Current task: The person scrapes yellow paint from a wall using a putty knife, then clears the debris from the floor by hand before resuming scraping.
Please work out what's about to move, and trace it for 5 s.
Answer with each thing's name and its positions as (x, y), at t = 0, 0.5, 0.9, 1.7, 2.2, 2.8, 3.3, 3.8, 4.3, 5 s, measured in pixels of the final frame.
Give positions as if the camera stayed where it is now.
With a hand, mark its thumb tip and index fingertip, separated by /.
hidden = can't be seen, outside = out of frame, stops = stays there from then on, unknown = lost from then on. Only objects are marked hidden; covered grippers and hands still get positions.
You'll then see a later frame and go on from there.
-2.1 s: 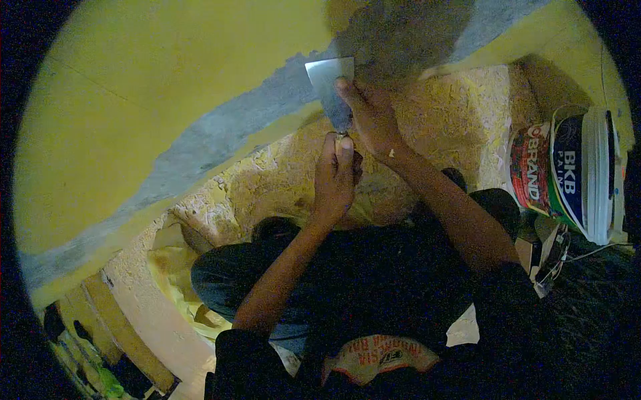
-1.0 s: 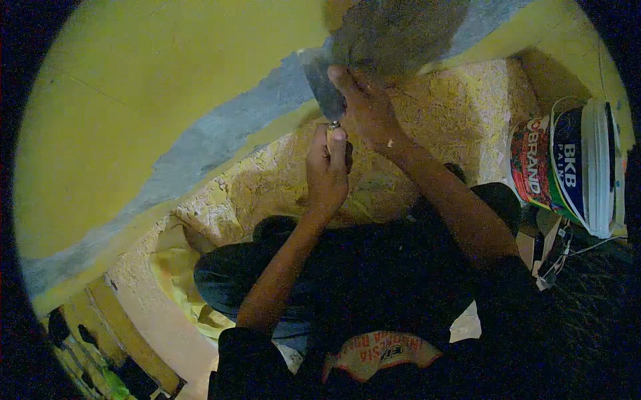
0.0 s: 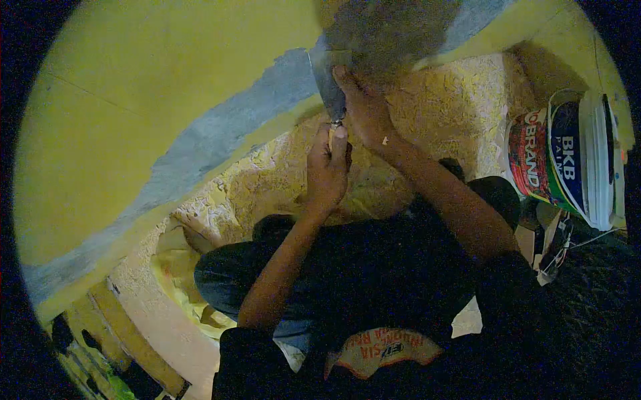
metal putty knife with yellow handle: (335, 104) (331, 101) (332, 102) (333, 101) (333, 100) (335, 98) (333, 127) (358, 133) (362, 128) (368, 128)
left hand: (342, 128)/(346, 139) (339, 129)/(344, 139) (338, 126)/(343, 136) (340, 127)/(344, 139) (338, 126)/(344, 137) (340, 122)/(342, 134) (395, 194)/(378, 159) (368, 165)/(345, 128) (354, 150)/(324, 112) (361, 182)/(353, 161)
right hand: (334, 75)/(327, 84) (332, 72)/(326, 82) (332, 68)/(327, 71) (334, 66)/(325, 76) (332, 77)/(327, 75) (341, 58)/(334, 71) (318, 98)/(323, 107) (333, 107)/(339, 107) (335, 108)/(339, 103) (334, 111)/(336, 95)

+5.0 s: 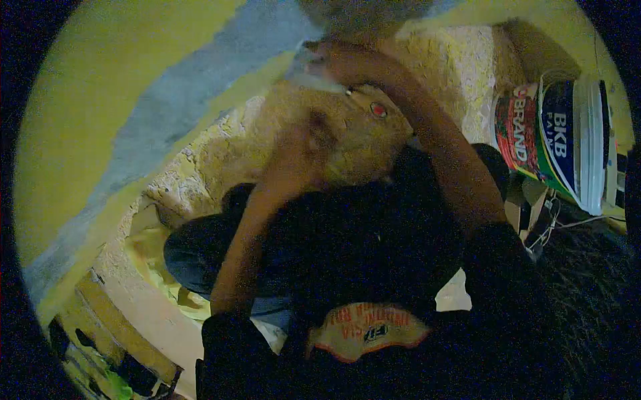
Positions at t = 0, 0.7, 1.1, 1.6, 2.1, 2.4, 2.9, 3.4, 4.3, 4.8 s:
metal putty knife with yellow handle: (343, 87) (287, 74) (306, 52) (308, 33) (293, 54) (292, 57) (294, 55) (293, 51) (282, 56) (283, 52)
left hand: (333, 143)/(325, 121) (298, 93)/(308, 89) (307, 85)/(323, 87) (330, 75)/(339, 79) (297, 83)/(301, 79) (295, 83)/(297, 78) (297, 77)/(304, 86) (296, 79)/(302, 90) (286, 83)/(294, 86) (288, 79)/(297, 82)
right hand: (305, 69)/(309, 53) (279, 57)/(289, 72) (315, 57)/(299, 24) outside/(288, 2) (300, 18)/(289, 33) (300, 18)/(290, 32) (295, 12)/(285, 25) (297, 11)/(287, 21) (287, 16)/(284, 26) (293, 10)/(283, 22)

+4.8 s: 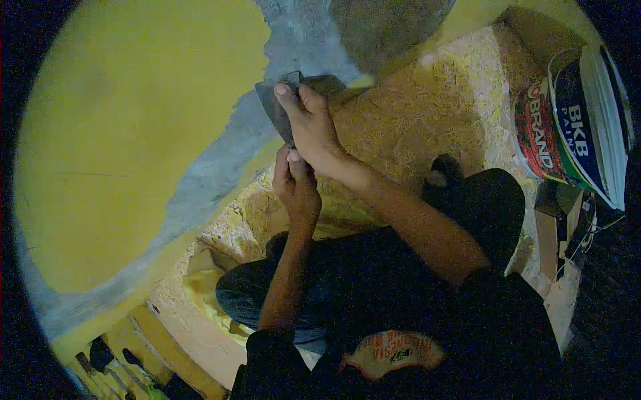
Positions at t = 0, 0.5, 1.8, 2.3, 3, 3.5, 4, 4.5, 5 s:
metal putty knife with yellow handle: (284, 128) (286, 127) (290, 123) (288, 121) (291, 116) (294, 110) stops
left hand: (293, 152)/(305, 150) (292, 150)/(305, 150) (297, 152)/(310, 147) (296, 149)/(311, 148) (297, 147)/(310, 141) (300, 135)/(309, 127) (298, 132)/(306, 125) (299, 132)/(307, 128) (301, 134)/(311, 129)
right hand: (280, 92)/(280, 99) (280, 88)/(284, 93) (287, 89)/(287, 94) (283, 80)/(283, 95) (289, 74)/(290, 90) (290, 70)/(289, 81) stops

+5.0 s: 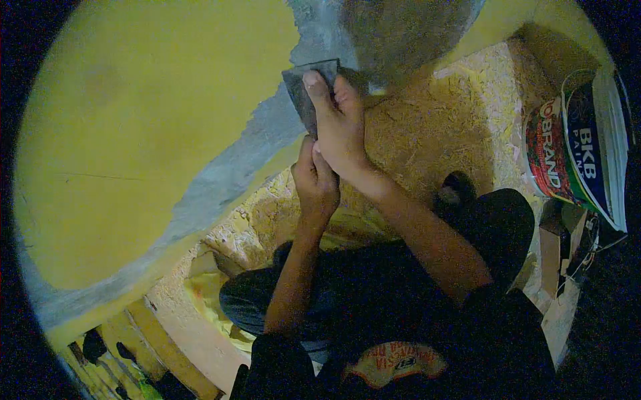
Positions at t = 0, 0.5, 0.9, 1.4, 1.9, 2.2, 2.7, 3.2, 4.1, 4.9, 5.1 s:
left hand: (320, 145)/(329, 140) (315, 148)/(323, 143) (317, 148)/(328, 146) (318, 149)/(329, 148) (321, 148)/(328, 143) (316, 147)/(329, 152) (315, 146)/(328, 143) (317, 146)/(331, 147) (314, 149)/(327, 155) (310, 149)/(321, 153) (310, 147)/(325, 148)

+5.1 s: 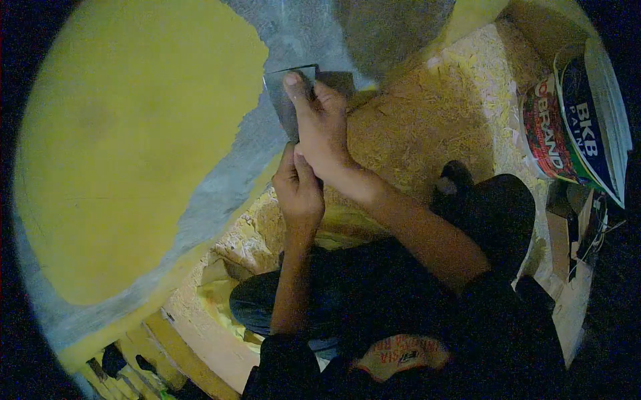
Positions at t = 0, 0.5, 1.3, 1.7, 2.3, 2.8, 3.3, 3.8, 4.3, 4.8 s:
metal putty knife with yellow handle: (290, 123) (290, 134) (290, 125) (291, 123) (292, 124) (295, 127) (294, 121) (297, 135) stops
left hand: (297, 152)/(313, 151) (297, 155)/(312, 158) (300, 151)/(315, 160) (299, 151)/(314, 155) (301, 152)/(315, 150) (301, 149)/(317, 149) (298, 149)/(313, 150) (305, 156)/(315, 152) (307, 154)/(315, 148) (309, 146)/(325, 150)
right hand: (288, 86)/(290, 98) (288, 88)/(289, 109) (291, 84)/(294, 98) (294, 81)/(296, 105) (291, 80)/(292, 99) (289, 85)/(288, 101) (297, 74)/(291, 92) (296, 96)/(293, 108) (288, 103)/(289, 115) (288, 93)/(287, 105)

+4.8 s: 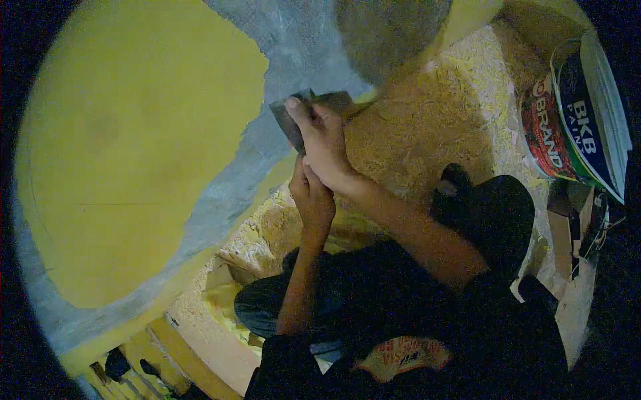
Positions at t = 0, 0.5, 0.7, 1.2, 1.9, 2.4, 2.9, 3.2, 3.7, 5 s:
metal putty knife with yellow handle: (297, 139) (307, 110) (308, 111) (305, 134) (302, 147) (304, 146) (298, 152) (298, 152) (297, 153) (292, 135)
left hand: (311, 153)/(326, 156) (318, 149)/(329, 155) (324, 148)/(336, 151) (326, 159)/(344, 163) (314, 162)/(339, 164) (321, 165)/(342, 172) (313, 168)/(335, 172) (313, 169)/(334, 174) (314, 168)/(335, 174) (305, 159)/(323, 163)
right hand: (289, 101)/(288, 113) (304, 54)/(304, 75) (301, 58)/(304, 76) (284, 97)/(288, 101) (280, 122)/(288, 130) (280, 121)/(286, 130) (277, 116)/(278, 130) (275, 121)/(283, 130) (271, 122)/(282, 134) (272, 100)/(280, 115)

